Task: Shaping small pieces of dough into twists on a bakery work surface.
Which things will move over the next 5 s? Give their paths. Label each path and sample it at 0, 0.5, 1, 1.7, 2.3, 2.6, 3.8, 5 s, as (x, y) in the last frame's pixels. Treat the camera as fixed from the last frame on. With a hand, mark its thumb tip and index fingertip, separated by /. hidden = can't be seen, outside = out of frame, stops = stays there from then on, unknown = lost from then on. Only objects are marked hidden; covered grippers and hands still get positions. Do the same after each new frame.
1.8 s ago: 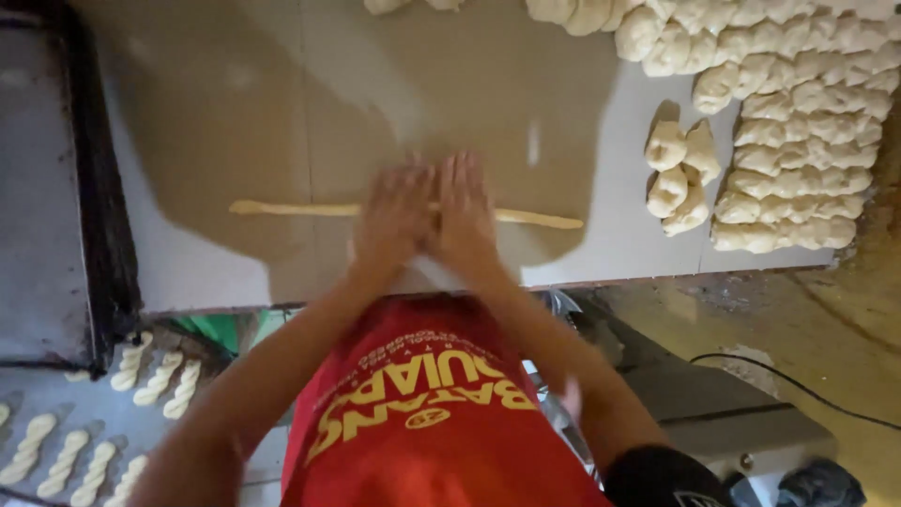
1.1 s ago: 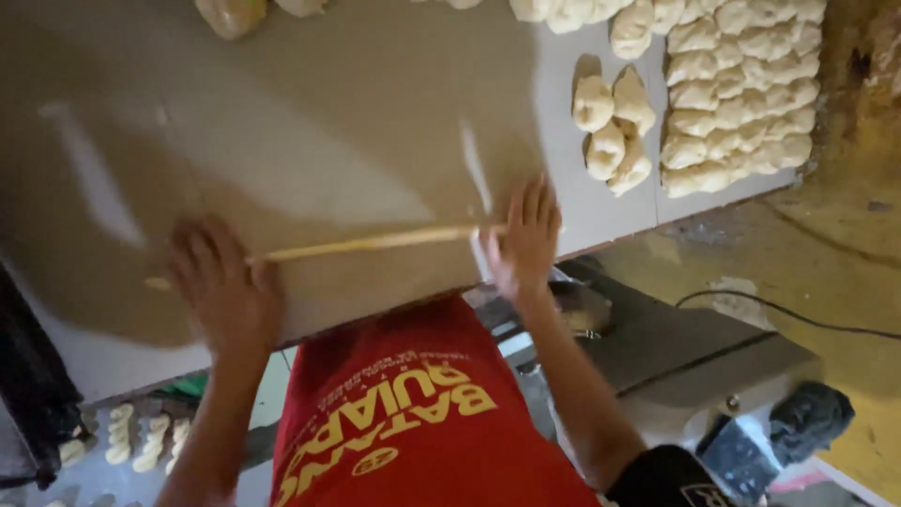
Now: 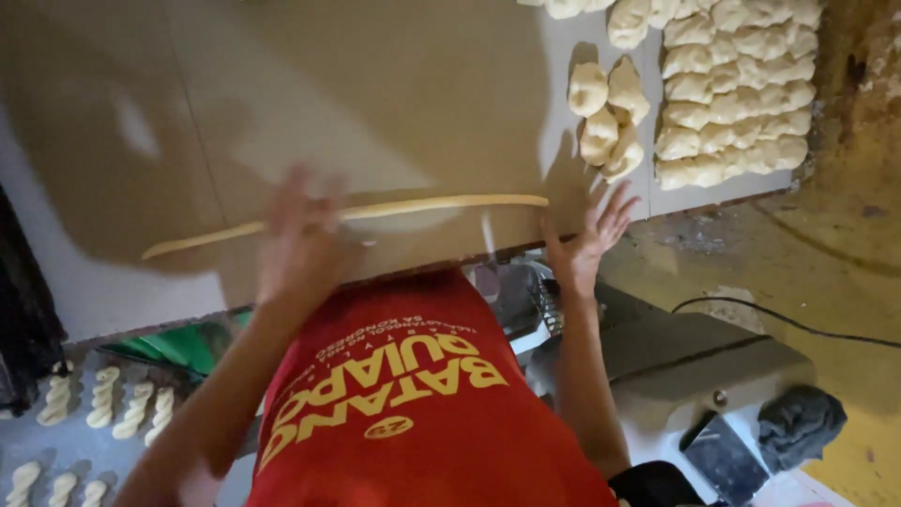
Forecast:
piece of pale dough: (349, 213) (372, 230) (351, 210) (326, 139) (353, 93) (334, 36) (373, 45) (367, 49)
left hand: (358, 235)/(338, 179) (392, 262)/(376, 235) (291, 216)/(270, 220) (270, 94)/(258, 74) (347, 84)/(329, 76) outside (418, 39)/(410, 47) (342, 91)/(318, 38)
right hand: (534, 218)/(587, 183) (631, 177)/(646, 155) (445, 173)/(455, 168) (319, 152)/(327, 76) (342, 140)/(363, 88) (344, 50)/outside (432, 70)/(407, 39) (444, 42)/(435, 39)

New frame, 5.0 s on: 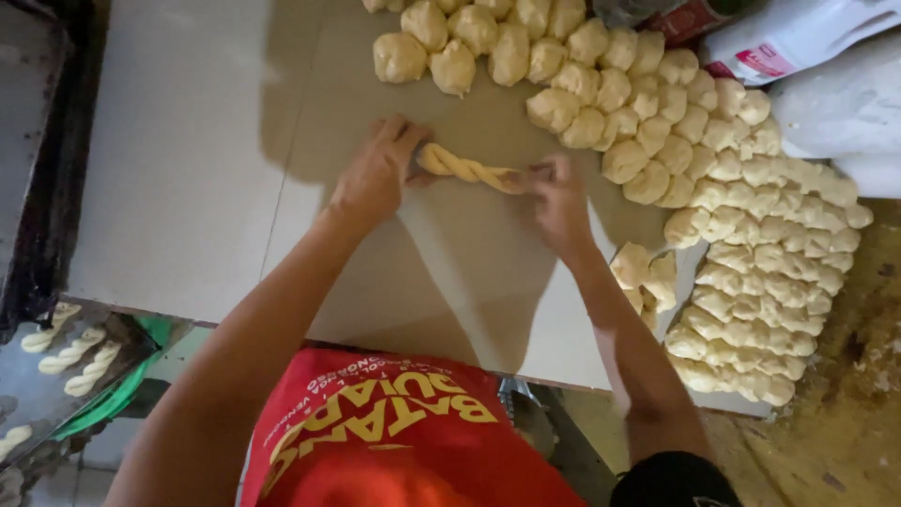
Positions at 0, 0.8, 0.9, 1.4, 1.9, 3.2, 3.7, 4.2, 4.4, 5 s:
piece of pale dough: (466, 168) (146, 74) outside outside hidden hidden hidden hidden hidden hidden
piece of pale dough: (629, 265) (629, 265) (629, 265) (629, 265) (623, 271) (423, 231) (427, 218) (410, 291) (400, 330) (398, 317)
left hand: (427, 186)/(430, 141) (103, 56)/(90, 11) outside outside (137, 96)/(143, 88) (433, 193)/(427, 148) (400, 197)/(406, 158) (447, 247)/(445, 202) (392, 319)/(403, 281) (378, 343)/(392, 311)
right hand: (530, 187)/(524, 180) (200, 97)/(239, 93) (44, 57)/(101, 67) (288, 161)/(285, 135) (609, 269)/(646, 280) (409, 235)/(431, 179) (458, 202)/(482, 170) (488, 242)/(506, 209) (388, 342)/(439, 294) (404, 391)/(435, 352)

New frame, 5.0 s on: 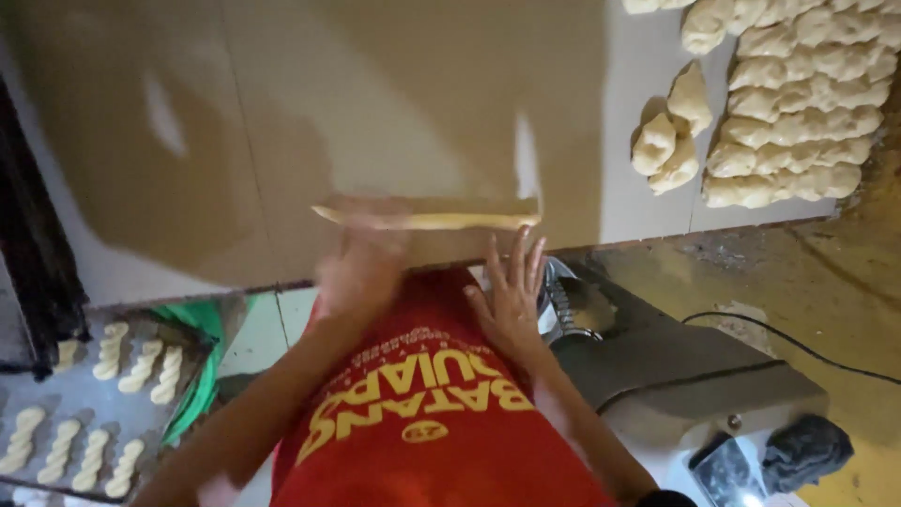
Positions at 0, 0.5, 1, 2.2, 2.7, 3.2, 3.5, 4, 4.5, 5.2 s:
piece of pale dough: (427, 221) (440, 73) (425, 170) (444, 202) (484, 80) (465, 122) (452, 169) (462, 129) (432, 168) (441, 155)
left hand: (416, 251)/(419, 215) (397, 100)/(377, 41) (417, 132)/(397, 84) (373, 229)/(374, 203) (396, 85)/(347, 33) (325, 125)/(316, 60) (444, 264)/(439, 204) (364, 175)/(325, 128) (283, 162)/(264, 109) (368, 201)/(332, 148)
right hand: (457, 292)/(475, 245) (462, 101)/(487, 43) (425, 110)/(455, 56) (483, 265)/(517, 209) (526, 82)/(602, 40) (534, 135)/(579, 90) (449, 264)/(474, 203) (505, 183)/(541, 164) (511, 236)/(553, 193) (473, 198)/(528, 153)

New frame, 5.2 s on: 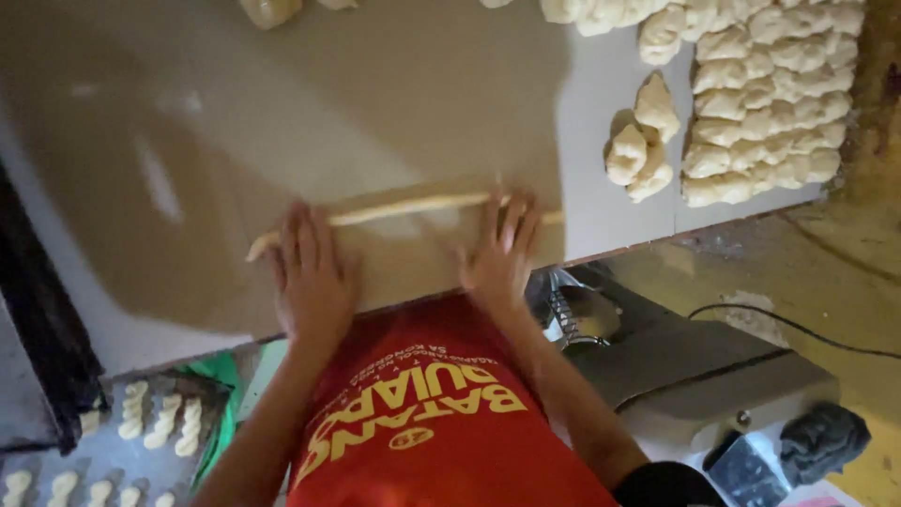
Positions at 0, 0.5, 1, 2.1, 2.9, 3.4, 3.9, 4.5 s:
piece of pale dough: (404, 207) (404, 214) (400, 217) (386, 239) (416, 223) (406, 236) (426, 257) (423, 244)
left hand: (354, 245)/(314, 200) (271, 221)/(244, 176) (372, 234)/(355, 195) (276, 276)/(280, 262) (272, 241)/(241, 193) (265, 267)/(213, 233) (449, 273)/(442, 251) (376, 260)/(348, 259)
right hand: (452, 229)/(498, 181) (511, 241)/(539, 200) (434, 240)/(458, 189) (497, 270)/(525, 234) (533, 181)/(577, 141) (554, 198)/(605, 161) (588, 234)/(596, 233) (497, 210)/(511, 203)

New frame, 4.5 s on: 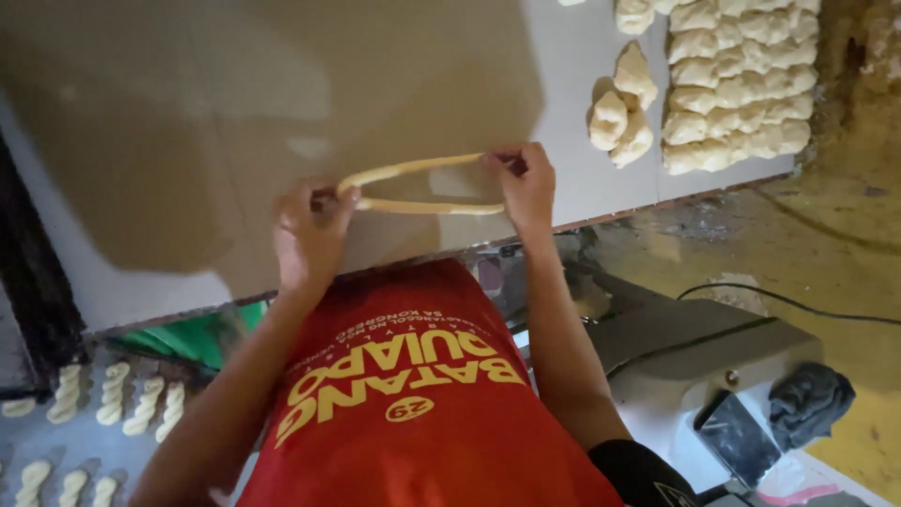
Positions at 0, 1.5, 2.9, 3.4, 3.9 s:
piece of pale dough: (415, 187) (428, 94) (457, 64) (455, 61) (104, 115)
left hand: (368, 195)/(341, 196) (412, 27)/(394, 31) (433, 28)/(461, 1) (414, 48)/(411, 15) (32, 127)/(18, 117)
right hand: (487, 159)/(501, 152) (413, 117)/(441, 67) (495, 77)/(473, 62) (486, 52)/(495, 47) (135, 123)/(150, 102)

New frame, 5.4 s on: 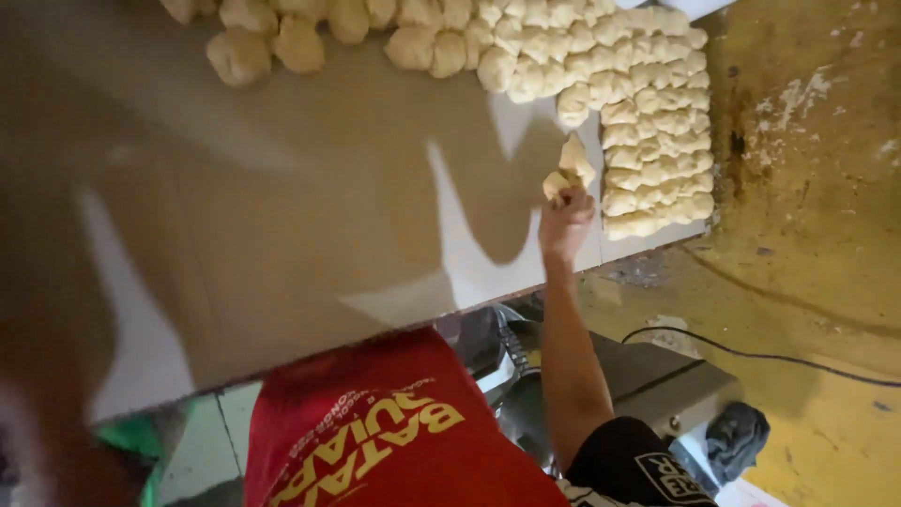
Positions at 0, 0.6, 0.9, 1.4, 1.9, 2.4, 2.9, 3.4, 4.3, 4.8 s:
piece of pale dough: (559, 187) (392, 230) (400, 256) (423, 243) (418, 236) (411, 280) (403, 295) (402, 202) (376, 275) (342, 256)
right hand: (555, 206)/(567, 198) (352, 262)/(360, 207) (361, 319)/(366, 258) (412, 292)/(424, 229) (485, 241)/(494, 218) (432, 256)/(452, 206) (451, 344)/(467, 293) (477, 159)/(518, 120) (487, 257)/(487, 251) (365, 286)/(368, 234)

